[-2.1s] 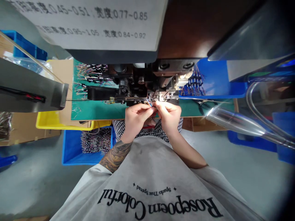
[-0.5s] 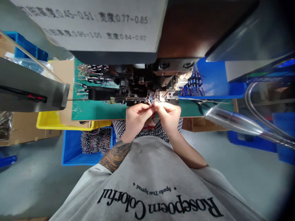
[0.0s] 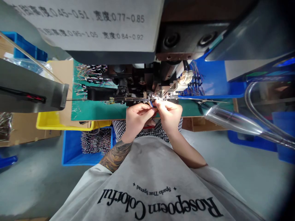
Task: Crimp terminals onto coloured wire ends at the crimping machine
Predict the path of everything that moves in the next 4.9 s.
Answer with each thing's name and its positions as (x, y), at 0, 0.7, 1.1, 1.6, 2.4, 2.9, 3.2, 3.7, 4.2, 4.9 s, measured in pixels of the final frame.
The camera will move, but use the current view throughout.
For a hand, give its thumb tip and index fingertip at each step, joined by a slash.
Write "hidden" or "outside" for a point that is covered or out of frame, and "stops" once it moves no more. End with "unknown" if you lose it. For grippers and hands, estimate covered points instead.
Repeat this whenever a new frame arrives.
coloured wire harness: (152, 104) (151, 104) (152, 104) (152, 104) (152, 105) (152, 105) (153, 105) (155, 107) (157, 111) (159, 121)
left hand: (155, 109)/(152, 111) (155, 109)/(152, 111) (156, 109)/(153, 111) (156, 109)/(152, 111) (157, 110)/(154, 110) (154, 108)/(153, 109) (156, 110)/(153, 112) (157, 112)/(154, 110) (161, 120)/(156, 110) (164, 126)/(162, 111)
right hand: (157, 101)/(156, 111) (156, 101)/(155, 110) (154, 104)/(154, 113) (158, 101)/(156, 111) (157, 101)/(156, 111) (158, 101)/(153, 109) (156, 103)/(152, 109) (156, 100)/(156, 112) (157, 111)/(156, 116) (160, 113)/(158, 120)

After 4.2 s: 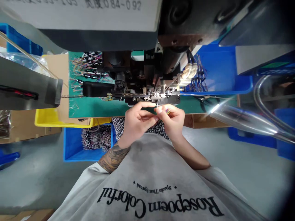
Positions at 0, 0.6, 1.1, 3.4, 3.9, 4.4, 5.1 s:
coloured wire harness: (158, 108) (160, 118) (160, 118) hidden hidden hidden hidden
left hand: (162, 118)/(157, 107) (165, 124)/(163, 108) (166, 123)/(164, 107) (98, 95)/(94, 94) (95, 101)/(94, 100) (86, 102)/(91, 98) (124, 119)/(126, 120)

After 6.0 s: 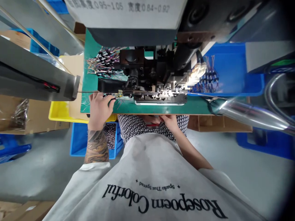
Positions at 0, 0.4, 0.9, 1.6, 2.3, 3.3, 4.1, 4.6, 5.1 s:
coloured wire harness: hidden (119, 108) (155, 113) (163, 111) (160, 109) (158, 101) stops
left hand: (114, 101)/(113, 100) (117, 112)/(117, 111) (155, 125)/(152, 119) (163, 124)/(159, 118) (164, 110)/(160, 112) (164, 106)/(159, 107) stops
right hand: (158, 113)/(159, 118) (155, 121)/(153, 122) (159, 112)/(155, 113) (161, 108)/(161, 111) (159, 102)/(159, 104) (163, 96)/(163, 108) (160, 99)/(157, 105) (163, 96)/(158, 103) (163, 96)/(161, 108)

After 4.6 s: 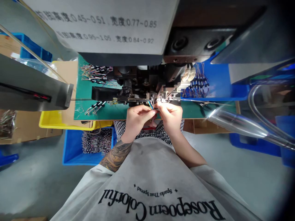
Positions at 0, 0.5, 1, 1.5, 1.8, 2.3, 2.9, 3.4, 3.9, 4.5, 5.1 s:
right hand: (158, 103)/(153, 110) (157, 103)/(157, 114) (157, 102)/(159, 115) (157, 104)/(156, 114) (158, 102)/(154, 108) (158, 104)/(155, 113) (156, 106)/(153, 111) (159, 102)/(155, 109) (158, 104)/(157, 114) (158, 104)/(154, 108) (159, 103)/(157, 112)

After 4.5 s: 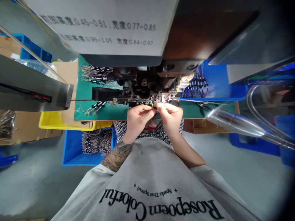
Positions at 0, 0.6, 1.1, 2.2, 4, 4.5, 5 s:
left hand: (156, 110)/(154, 111) (159, 112)/(154, 114) (157, 111)/(154, 113) (159, 112)/(155, 112) (137, 130)/(135, 128) unknown

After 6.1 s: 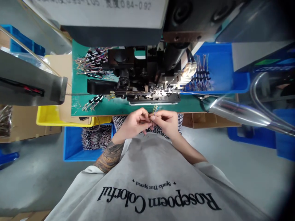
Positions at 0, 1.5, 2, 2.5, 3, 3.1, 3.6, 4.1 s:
coloured wire harness: (152, 115) (151, 100) (153, 102) (151, 100) (153, 102) (153, 102) (153, 102) (151, 100)
left hand: (153, 124)/(147, 120) (155, 104)/(152, 107) (159, 106)/(153, 108) (156, 105)/(153, 108) (157, 107)/(152, 108) (158, 106)/(153, 107) stops
right hand: (152, 117)/(152, 119) (155, 98)/(151, 102) (159, 97)/(155, 107) (155, 98)/(151, 102) (157, 100)/(153, 102) (157, 100)/(153, 102) (158, 96)/(155, 106) (155, 100)/(151, 103)

